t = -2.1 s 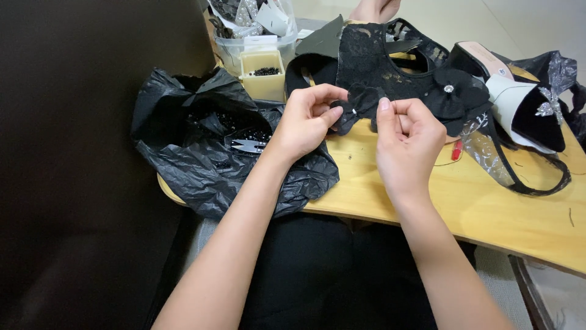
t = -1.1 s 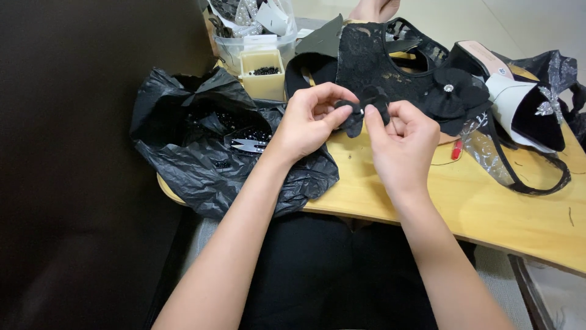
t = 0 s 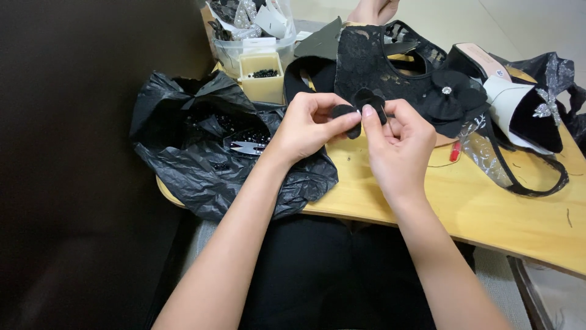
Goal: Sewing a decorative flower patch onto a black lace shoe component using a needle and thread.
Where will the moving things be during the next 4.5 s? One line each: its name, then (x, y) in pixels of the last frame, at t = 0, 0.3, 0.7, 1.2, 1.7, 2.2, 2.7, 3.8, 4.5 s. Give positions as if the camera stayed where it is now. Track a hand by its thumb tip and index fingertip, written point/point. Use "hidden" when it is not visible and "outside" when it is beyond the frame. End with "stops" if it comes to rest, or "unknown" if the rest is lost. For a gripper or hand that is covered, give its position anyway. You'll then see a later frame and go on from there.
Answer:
black fabric flower patch: (360, 114) (359, 114) (358, 115) (357, 114) (358, 113) (355, 112) (371, 110) (345, 114) (339, 118)
thin sewing needle with thread: (384, 114) (381, 113) hidden hidden hidden hidden hidden (403, 123) hidden
left hand: (357, 120)/(360, 111) (356, 120)/(358, 112) (355, 122)/(358, 114) (352, 122)/(358, 114) (354, 121)/(359, 113) (347, 110)/(356, 113) (362, 108)/(362, 111) (360, 106)/(354, 100) (356, 106)/(350, 102)
right hand: (372, 108)/(367, 112) (370, 110)/(366, 112) (370, 110)/(365, 113) (371, 109)/(365, 113) (374, 108)/(367, 112) (372, 108)/(365, 116) (389, 101)/(384, 116) (375, 106)/(381, 113) (418, 103)/(394, 111)

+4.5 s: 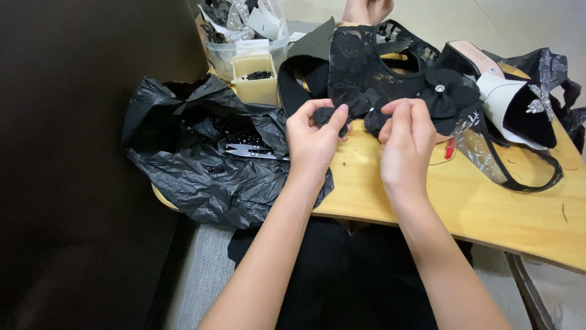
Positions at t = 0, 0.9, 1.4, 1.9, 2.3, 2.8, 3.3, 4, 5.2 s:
black fabric flower patch: (330, 119) (330, 119) (330, 119) (335, 120) (362, 120) (371, 124) (371, 122) (366, 112) (371, 120)
thin sewing needle with thread: hidden (408, 95) (410, 93) (391, 93) (374, 100) (393, 95) (399, 94) hidden (383, 100)
left hand: (346, 107)/(340, 104) (345, 111)/(338, 107) (344, 108)/(338, 106) (352, 110)/(344, 106) (371, 121)/(364, 112) (381, 126)/(379, 119) (379, 128)/(375, 120) (371, 119)/(365, 107) (368, 115)/(367, 112)
right hand: (406, 103)/(384, 112) (418, 98)/(405, 97) (419, 95)/(407, 94) (403, 99)/(389, 101) (383, 101)/(373, 107) (396, 103)/(386, 106) (403, 101)/(395, 101) (402, 94)/(395, 96) (388, 102)/(380, 108)

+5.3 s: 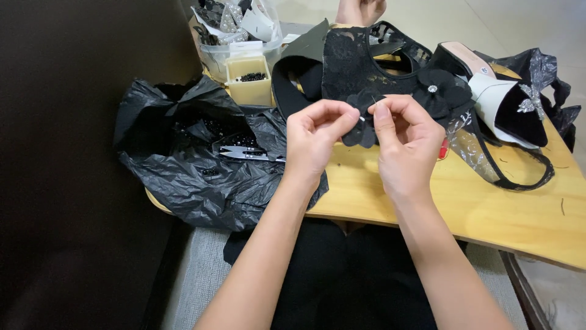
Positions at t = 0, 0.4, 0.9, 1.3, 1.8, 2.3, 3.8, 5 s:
black fabric flower patch: (362, 121) (362, 120) (361, 122) (364, 114) (364, 116) (360, 120) (344, 122) (343, 123)
thin sewing needle with thread: (375, 101) (377, 99) (373, 100) (387, 96) (390, 96) (393, 95) (359, 109) (389, 100)
left hand: (356, 112)/(355, 110) (322, 98)/(330, 103) (357, 115)/(357, 110) (327, 101)/(340, 103) (373, 121)/(366, 103) (361, 121)/(361, 113) (356, 115)/(354, 113) (353, 113)/(350, 110)
right hand: (379, 103)/(371, 111) (382, 102)/(373, 113) (379, 103)/(370, 111) (390, 99)/(380, 105) (386, 100)/(378, 106) (396, 102)/(387, 105) (371, 111)/(358, 103) (400, 106)/(387, 113)

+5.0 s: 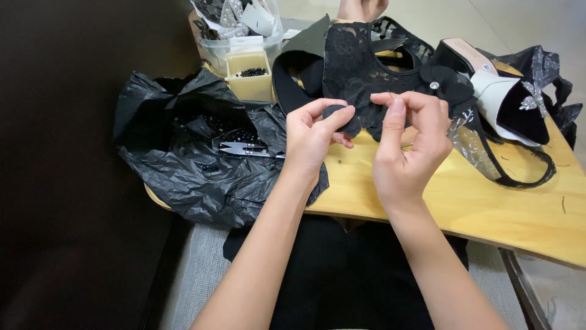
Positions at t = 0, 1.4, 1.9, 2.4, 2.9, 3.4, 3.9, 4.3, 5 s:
black fabric flower patch: (343, 119) (357, 116) (360, 116) (360, 115) (361, 115) (363, 135) stops
thin sewing needle with thread: (391, 95) (368, 95) (375, 93) (377, 92) (377, 92) (376, 95) (369, 103) stops
left hand: (353, 109)/(351, 107) (354, 114)/(352, 113) (353, 106)/(350, 105) (350, 105)/(350, 104) (348, 105)/(352, 103) (355, 115)/(358, 117) (356, 124)/(361, 124) stops
right hand: (401, 102)/(388, 109) (368, 103)/(370, 102) (373, 101)/(376, 98) (373, 100)/(377, 97) (373, 100)/(377, 97) (376, 102)/(374, 106) stops

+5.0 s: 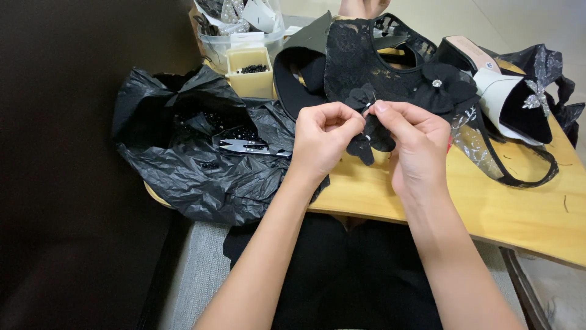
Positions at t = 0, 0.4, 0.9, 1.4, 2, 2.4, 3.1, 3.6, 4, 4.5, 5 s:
thin sewing needle with thread: (375, 97) (377, 96) (377, 99) (376, 102) (372, 113) (372, 115) (372, 117) hidden hidden hidden hidden
left hand: (359, 122)/(365, 122) (369, 121)/(360, 108) (365, 115)/(358, 108) (367, 118)/(366, 113) (369, 123)/(369, 117) (369, 125)/(370, 117) (368, 124)/(371, 117) (369, 124)/(371, 118) (373, 126)/(372, 113) (371, 123)/(372, 112) (371, 121)/(373, 111)
right hand: (378, 104)/(378, 104) (380, 102)/(379, 103) (428, 68)/(430, 75) (383, 95)/(383, 93) (376, 102)/(374, 103) (374, 106)/(372, 107) (376, 107)/(373, 109) (373, 109)/(373, 113) (373, 107)/(375, 111) (372, 109)/(370, 110) (370, 108)/(369, 109)

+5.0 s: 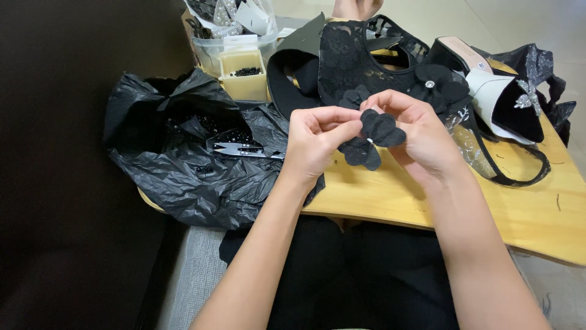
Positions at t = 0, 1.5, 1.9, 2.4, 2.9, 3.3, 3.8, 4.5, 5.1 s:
right hand: (362, 110)/(360, 111) (359, 110)/(362, 111) (360, 111)/(364, 112) (354, 114)/(358, 112) (358, 113)/(361, 112) (358, 113)/(363, 112) (357, 119)/(364, 114) (360, 125)/(359, 114) (352, 123)/(354, 109)

